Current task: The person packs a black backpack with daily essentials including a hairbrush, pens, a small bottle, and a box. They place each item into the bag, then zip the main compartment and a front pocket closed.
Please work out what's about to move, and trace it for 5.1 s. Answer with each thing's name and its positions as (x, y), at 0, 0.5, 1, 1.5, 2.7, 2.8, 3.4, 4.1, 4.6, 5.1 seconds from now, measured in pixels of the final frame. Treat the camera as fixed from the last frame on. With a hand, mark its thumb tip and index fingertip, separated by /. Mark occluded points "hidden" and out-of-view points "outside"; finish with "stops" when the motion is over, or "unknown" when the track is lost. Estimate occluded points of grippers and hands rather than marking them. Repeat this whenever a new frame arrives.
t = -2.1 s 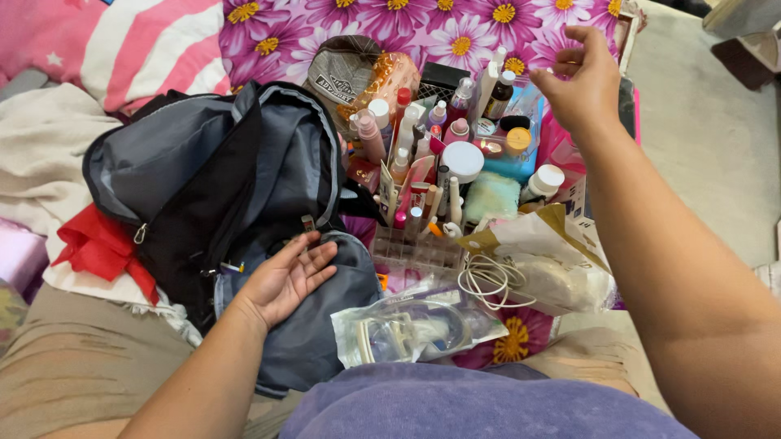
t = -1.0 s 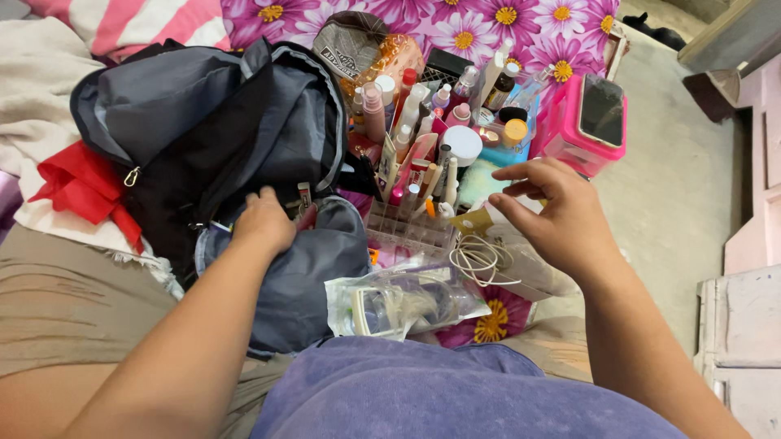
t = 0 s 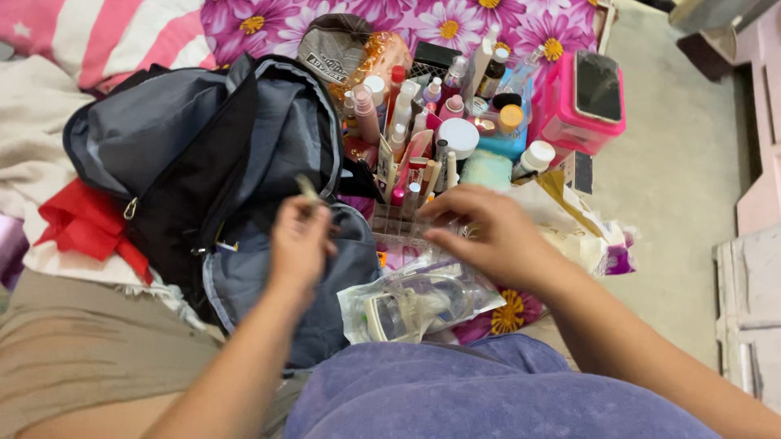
cream makeup pencil: (307, 189) (355, 227) (290, 233) (290, 237) (310, 244) (314, 241) (339, 217) (410, 198) stops
thin black hair tie: hidden (387, 223) (514, 98) (510, 96) hidden hidden hidden hidden hidden hidden
left hand: (327, 209)/(323, 207) (388, 225)/(381, 220) (309, 223)/(310, 232) (308, 223)/(310, 236) (325, 237)/(322, 236) (323, 241)/(319, 241) (329, 247)/(313, 250) stops
right hand: (429, 238)/(425, 217) (405, 231)/(401, 220) (529, 111)/(533, 102) (521, 105)/(522, 94) (319, 269)/(290, 239) (317, 273)/(299, 256) (355, 217)/(357, 200) (429, 199)/(427, 188) (426, 201)/(421, 193) (420, 203)/(416, 194)

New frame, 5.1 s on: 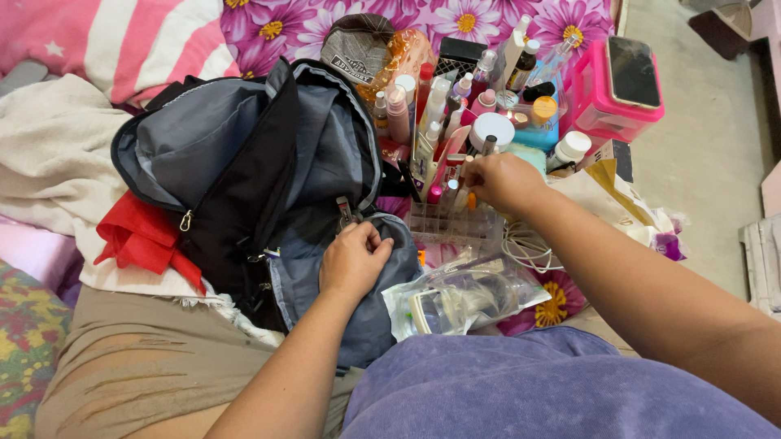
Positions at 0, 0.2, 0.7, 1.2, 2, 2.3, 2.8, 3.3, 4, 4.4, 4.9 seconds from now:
cream makeup pencil: (464, 185) (464, 184) (489, 194) stops
black rat-tail comb: hidden hidden hidden hidden hidden hidden hidden hidden (362, 188) (405, 211) (422, 190)
left hand: (390, 242)/(375, 248) (390, 243)/(375, 248) (390, 240)/(375, 244) (321, 215)/(311, 205) (355, 241)/(351, 239) (359, 238)/(330, 225) (313, 241)/(300, 232) (324, 206)/(324, 206) (289, 149)/(289, 143) (311, 162)/(309, 162) (321, 170)/(338, 171)
right hand: (476, 192)/(470, 183) (474, 193)/(469, 189) (484, 205)/(477, 198) (513, 186)/(504, 174) (514, 238)/(507, 224) (513, 238)/(506, 226) (513, 243)/(507, 231) (517, 245)/(509, 234) (510, 237)/(497, 216) (465, 233)/(441, 205) (512, 201)/(500, 183)

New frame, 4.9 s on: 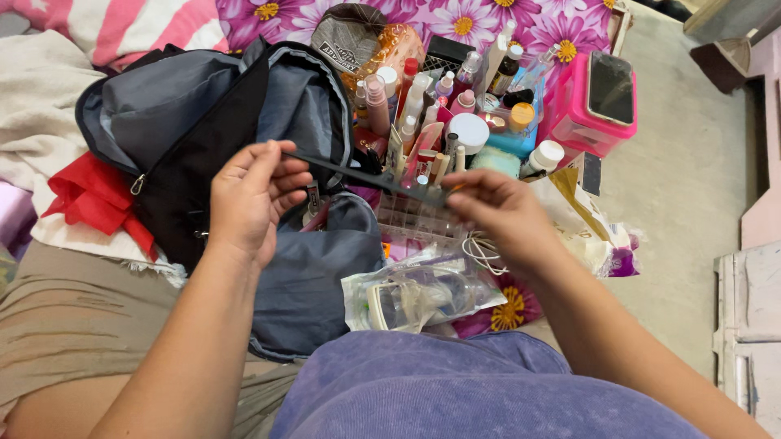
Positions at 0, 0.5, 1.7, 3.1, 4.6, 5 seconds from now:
black rat-tail comb: (370, 179) (462, 189) (473, 158) (459, 155) (476, 185) (474, 173)
left hand: (271, 145)/(290, 149) (367, 226)/(359, 243) (342, 213)/(348, 226) (322, 202)/(330, 205) (328, 226)/(315, 219) (328, 229)/(314, 222)
right hand: (456, 203)/(448, 184) (534, 170)/(535, 153) (515, 131)/(514, 111) (492, 162)/(495, 136) (499, 170)/(497, 160) (491, 167)/(489, 127)

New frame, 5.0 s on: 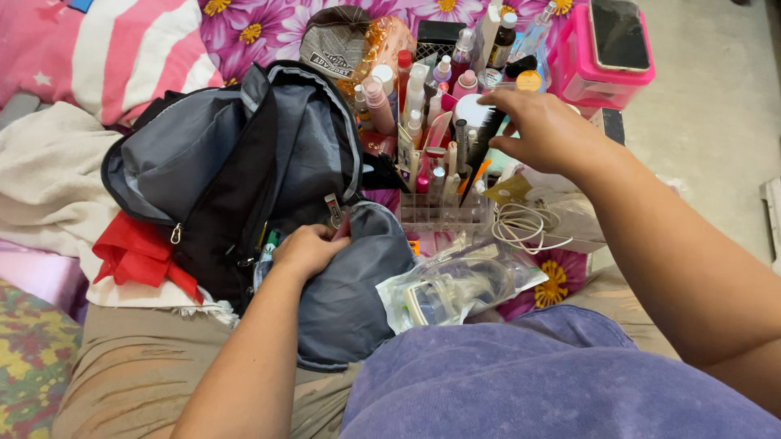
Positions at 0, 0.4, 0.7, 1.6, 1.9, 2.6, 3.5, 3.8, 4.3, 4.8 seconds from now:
pink plastic toothed beauty tool: (342, 227) (338, 222) (330, 212) (419, 234) (435, 245) (544, 87) (526, 64) (522, 59) (516, 65) (514, 65)
left hand: (349, 242)/(334, 238) (343, 236)/(332, 232) (335, 223)/(326, 229) (403, 243)/(404, 246) (416, 240)/(411, 252) (363, 211)/(381, 240) (366, 211)/(375, 237) (368, 211)/(376, 237) (370, 212)/(377, 237) (370, 217)/(373, 229)
right hand: (495, 144)/(484, 103) (510, 118)/(503, 81) (511, 115)/(505, 86) (439, 245)/(419, 205) (447, 245)/(432, 231) (573, 98)/(581, 74) (552, 53)/(549, 41) (548, 42)/(548, 33) (540, 60)/(542, 48) (560, 45)/(565, 24)

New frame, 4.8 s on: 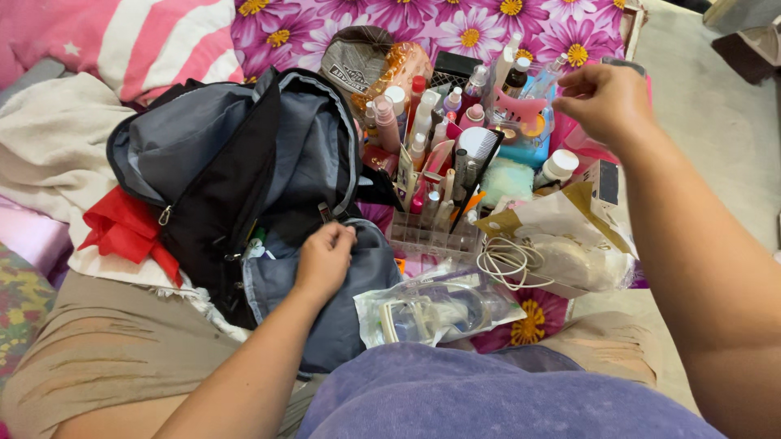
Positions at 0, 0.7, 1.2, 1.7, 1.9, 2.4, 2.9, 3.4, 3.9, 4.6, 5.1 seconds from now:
small white tube with green cap: (256, 245) hidden hidden (294, 238) (291, 231) (372, 217) (398, 248) (436, 231) (411, 213) (403, 226) (392, 224)
small glass bottle with cream cap: hidden hidden hidden hidden hidden hidden (311, 238) (311, 238) (303, 241) (293, 246) (288, 240)
left hand: (350, 230)/(351, 242) (309, 253)/(293, 228) (285, 260)/(278, 232) (275, 202)/(292, 203) (265, 201)/(295, 208) (358, 215)/(365, 207) (388, 249)/(399, 234) (294, 229)/(295, 221) (307, 244)/(301, 239) (312, 257)/(304, 245) (312, 248)/(304, 229)
right hand: (556, 103)/(564, 84) (501, 216)/(494, 201) (482, 241)/(476, 227) (478, 240)/(470, 227) (479, 247)/(470, 234) (449, 261)/(442, 218) (403, 270)/(398, 258) (424, 241)/(429, 235) (406, 225)/(411, 216) (401, 238)/(406, 215) (397, 235)/(404, 220)

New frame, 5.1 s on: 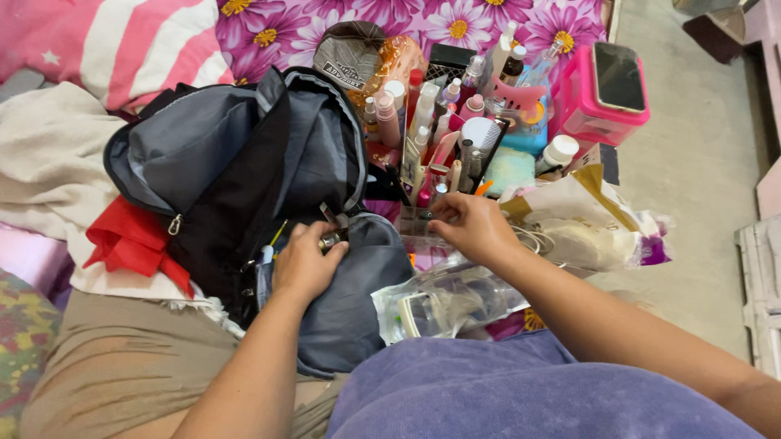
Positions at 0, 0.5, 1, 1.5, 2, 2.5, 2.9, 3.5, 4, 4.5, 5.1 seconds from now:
small glass bottle with cream cap: (328, 240) (368, 213) (395, 227) (442, 236) (483, 204) (502, 188) (511, 161) (439, 238) (430, 242) hidden hidden
thin yellow makeup brush: (278, 233) (278, 233) (278, 233) (278, 233) (280, 233) (282, 232) (285, 238) (298, 242) (298, 207) (291, 210) (292, 213)
small orange clip: (411, 260) (411, 260) (411, 260) (411, 260) (411, 260) (411, 260) (411, 260) (411, 260) (411, 260) (415, 248) (422, 230)
left hand: (345, 248)/(333, 230) (364, 213)/(348, 201) (367, 185)/(376, 204) (416, 222)/(409, 223) (317, 236)/(301, 221) (292, 252)/(279, 239) (276, 254)/(267, 241) (278, 250)/(283, 242) (300, 219)/(293, 213) stops
right hand: (432, 226)/(436, 211) (455, 222)/(452, 196) (440, 251)/(415, 220) (434, 259)/(416, 212) (475, 212)/(477, 190) (511, 196)/(509, 173) (520, 165)/(521, 142) (447, 247)/(434, 234) (427, 248)/(419, 226) (401, 253)/(405, 254) (428, 244)/(422, 222)

